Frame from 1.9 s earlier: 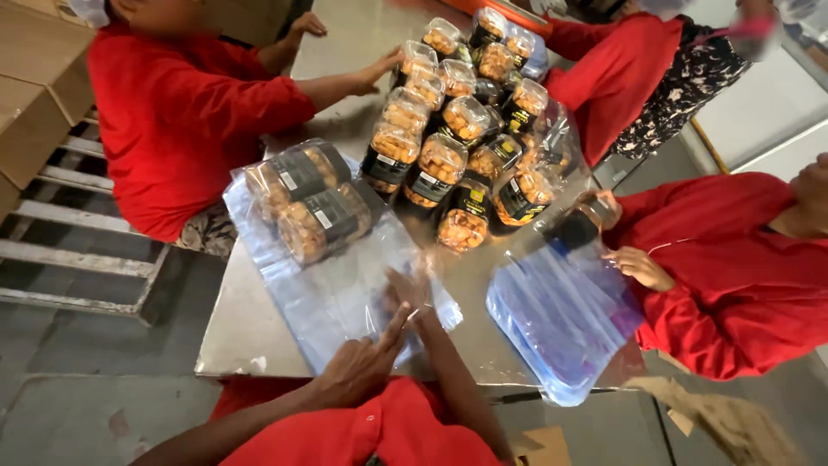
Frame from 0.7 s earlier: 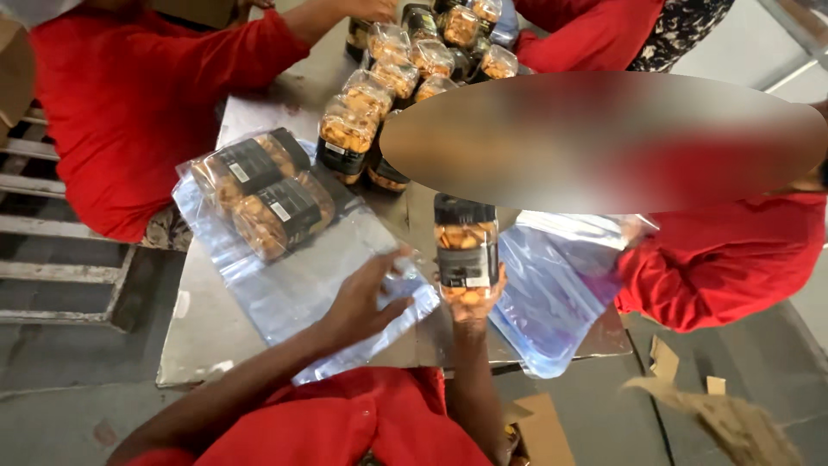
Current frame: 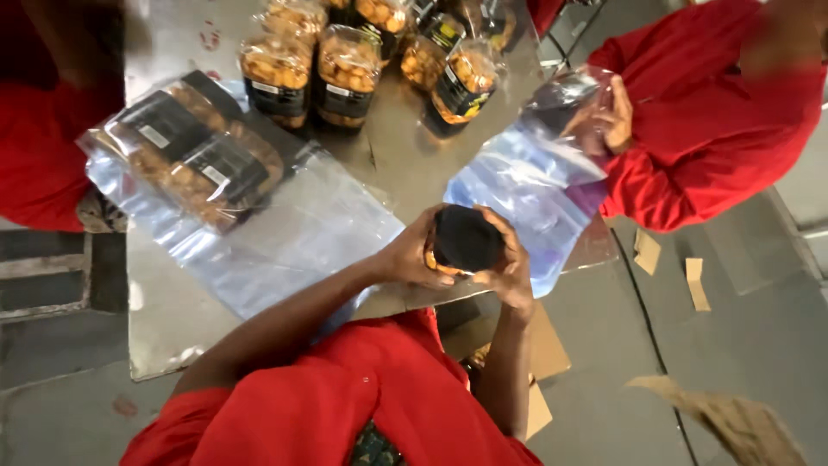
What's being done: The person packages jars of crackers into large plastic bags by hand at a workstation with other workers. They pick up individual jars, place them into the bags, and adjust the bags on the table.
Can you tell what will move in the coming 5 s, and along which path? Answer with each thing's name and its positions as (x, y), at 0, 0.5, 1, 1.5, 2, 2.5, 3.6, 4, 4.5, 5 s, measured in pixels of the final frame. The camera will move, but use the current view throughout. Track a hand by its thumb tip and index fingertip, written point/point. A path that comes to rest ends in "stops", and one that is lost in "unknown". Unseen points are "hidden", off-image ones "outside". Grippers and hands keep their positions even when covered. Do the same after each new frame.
left hand: (450, 284)/(454, 207) (462, 286)/(449, 209) (457, 287)/(452, 209) (458, 292)/(459, 217) (467, 288)/(454, 215) (470, 283)/(456, 215) (457, 282)/(462, 203) (459, 283)/(462, 203) stops
right hand: (480, 278)/(488, 216) (447, 272)/(484, 221) (447, 277)/(484, 225) (450, 292)/(469, 232) (443, 282)/(476, 230) (442, 277)/(477, 229) outside (466, 275)/(507, 223) (451, 267)/(483, 218) (452, 270)/(489, 218)

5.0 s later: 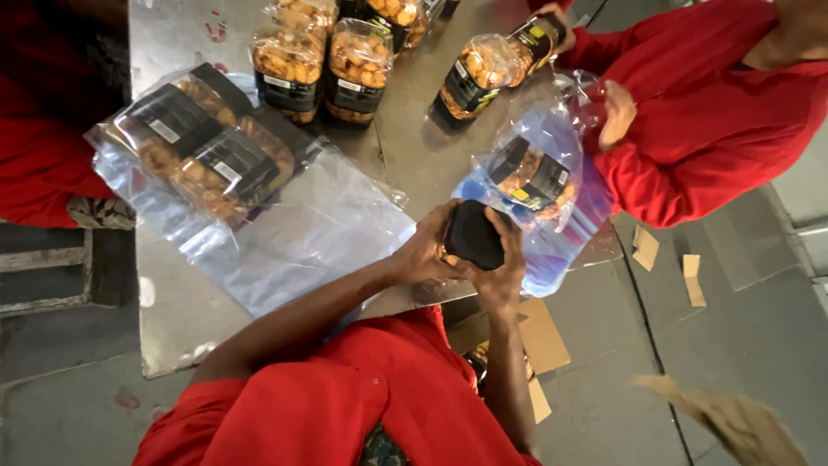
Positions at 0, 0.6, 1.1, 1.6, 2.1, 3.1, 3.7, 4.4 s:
cracker jar with black lid: (471, 237) (457, 240) (413, 305) (325, 228) (281, 206) (278, 202) (286, 185) (371, 292)
clear plastic bag of jars: (211, 153) (208, 154) (194, 165) (216, 170) (224, 178) (207, 175) (215, 168) (352, 288)
cracker jar with black lid: (475, 80) (475, 80) (475, 80) (475, 80) (475, 80) (447, 95) (445, 135) (434, 138)
left hand: (466, 274)/(464, 201) (353, 304)/(363, 276) (332, 288)/(340, 244) (339, 301)/(350, 254) (347, 303)/(362, 259) (298, 273)/(311, 235) (304, 230)/(314, 220) (414, 159)/(457, 91)
right hand: (455, 263)/(493, 210) (443, 274)/(464, 233) (428, 292)/(409, 262) (349, 212)/(338, 195) (311, 237)/(318, 192) (448, 94)/(477, 61) (347, 253)/(348, 170) (427, 286)/(416, 260)

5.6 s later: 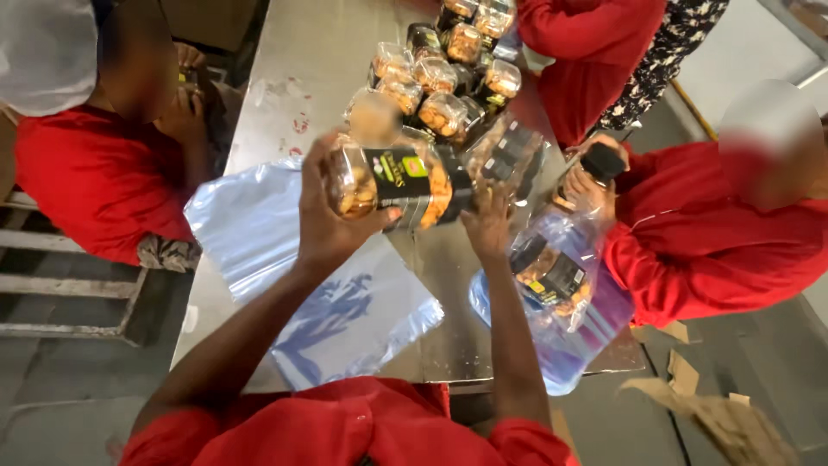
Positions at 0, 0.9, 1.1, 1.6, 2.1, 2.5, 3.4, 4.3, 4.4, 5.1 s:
cracker jar with black lid: (396, 184) (486, 286) (487, 301) (500, 310) (502, 316) (501, 315) (485, 317) (473, 304) (466, 297) (397, 291)
left hand: (396, 213)/(333, 136) (447, 311)/(445, 254) (464, 333)/(474, 265) (484, 351)/(496, 275) (483, 350)/(501, 285) (477, 352)/(499, 280) (345, 372)/(348, 353) (347, 344)/(345, 333) (346, 347)/(346, 344) (347, 355)/(340, 347)
right hand: (462, 212)/(480, 173) (490, 313)/(531, 258) (488, 336)/(524, 271) (502, 350)/(533, 291) (490, 346)/(514, 301) (496, 352)/(534, 288) (476, 352)/(495, 328) (456, 320)/(501, 293) (446, 313)/(495, 287) (376, 320)/(428, 273)

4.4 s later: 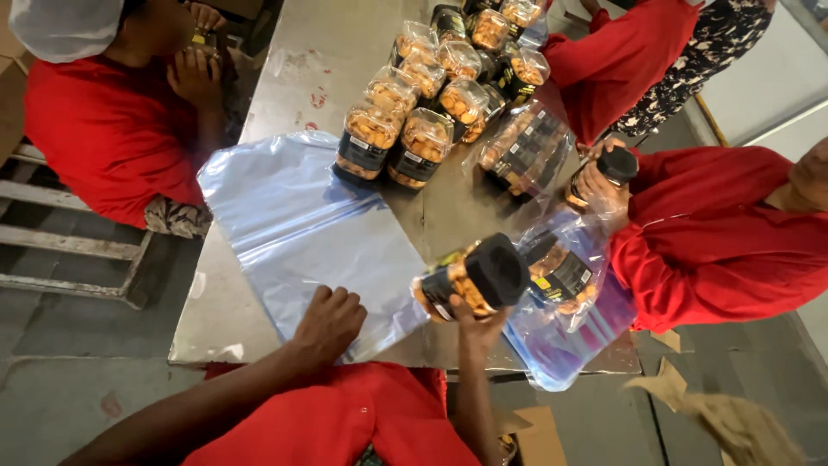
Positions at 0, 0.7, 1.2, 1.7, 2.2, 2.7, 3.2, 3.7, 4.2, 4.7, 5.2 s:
cracker jar with black lid: (471, 281) (404, 269) (430, 329) (379, 332) (393, 314) (362, 253) (328, 232) (315, 203) (304, 168) (294, 160) (294, 160)
clear plastic bag: (314, 246) (311, 244) (315, 245) (323, 238) (327, 245) (327, 244) (328, 243) (334, 237) stops
left hand: (348, 321)/(350, 318) (350, 330)/(343, 321) (327, 330)/(338, 305) (325, 338)/(343, 279) (330, 324)/(354, 264) (346, 321)/(369, 280) (367, 331)/(390, 289) (372, 342)/(404, 298) (373, 332)/(412, 308) (374, 348)/(395, 304) (382, 346)/(387, 333)
right hand: (450, 296)/(499, 274) (381, 297)/(436, 254) (430, 347)/(456, 280) (376, 364)/(381, 289) (374, 330)/(391, 265) (378, 250)/(379, 216) (364, 248)/(360, 211) (330, 212)/(340, 184) (305, 192)/(320, 162) (352, 285)/(351, 245) (420, 151)/(441, 98)

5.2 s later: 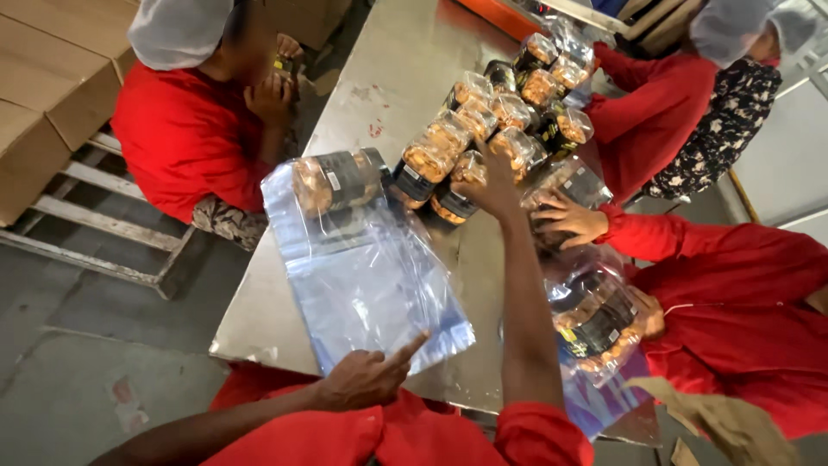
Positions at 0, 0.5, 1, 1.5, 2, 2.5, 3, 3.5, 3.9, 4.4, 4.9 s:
cracker jar with black lid: (462, 188) (491, 265) (506, 333) (522, 350) (521, 351) (521, 352) (521, 350) (521, 355) stops
left hand: (396, 374)/(403, 362) (428, 351)/(430, 314) (502, 364)/(503, 288) (493, 387)/(520, 312) (493, 384)/(518, 319) (491, 384)/(517, 321) (492, 383)/(517, 320) (491, 387)/(512, 321) stops
right hand: (455, 190)/(482, 144) (509, 288)/(530, 264) (495, 378)/(518, 352) (502, 380)/(546, 332) (496, 378)/(534, 340) (498, 381)/(531, 341) (516, 387)/(547, 341) (492, 372)/(537, 348) (502, 377)/(544, 347) (509, 392)/(550, 351) (496, 389)/(532, 348)

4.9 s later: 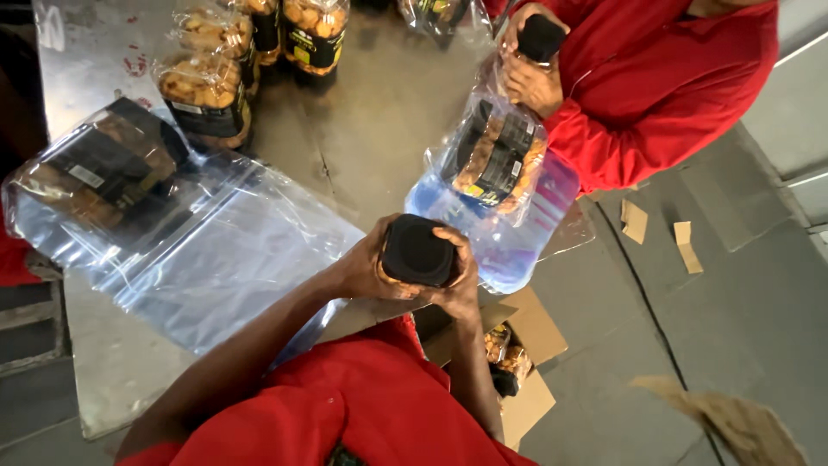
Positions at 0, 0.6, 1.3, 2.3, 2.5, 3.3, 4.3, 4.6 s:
clear plastic bag: (181, 230) (181, 230) (246, 239) (223, 249) (222, 250) (224, 243) (219, 230) (217, 230)
cracker jar with black lid: (417, 254) (418, 256) (418, 267) (412, 264) (412, 262) (409, 260) (353, 288) (336, 277)
left hand: (410, 296)/(407, 216) (411, 298)/(410, 216) (348, 326)/(370, 294) (281, 318)/(288, 290) (275, 319)/(283, 298) (281, 320)/(290, 296) (272, 306)/(278, 263) (275, 306)/(276, 249)
right hand: (415, 291)/(437, 231) (408, 302)/(434, 236) (426, 296)/(413, 271) (397, 304)/(408, 269) (399, 302)/(416, 263) (392, 302)/(449, 240) (371, 337)/(381, 253) (335, 325)/(342, 240)

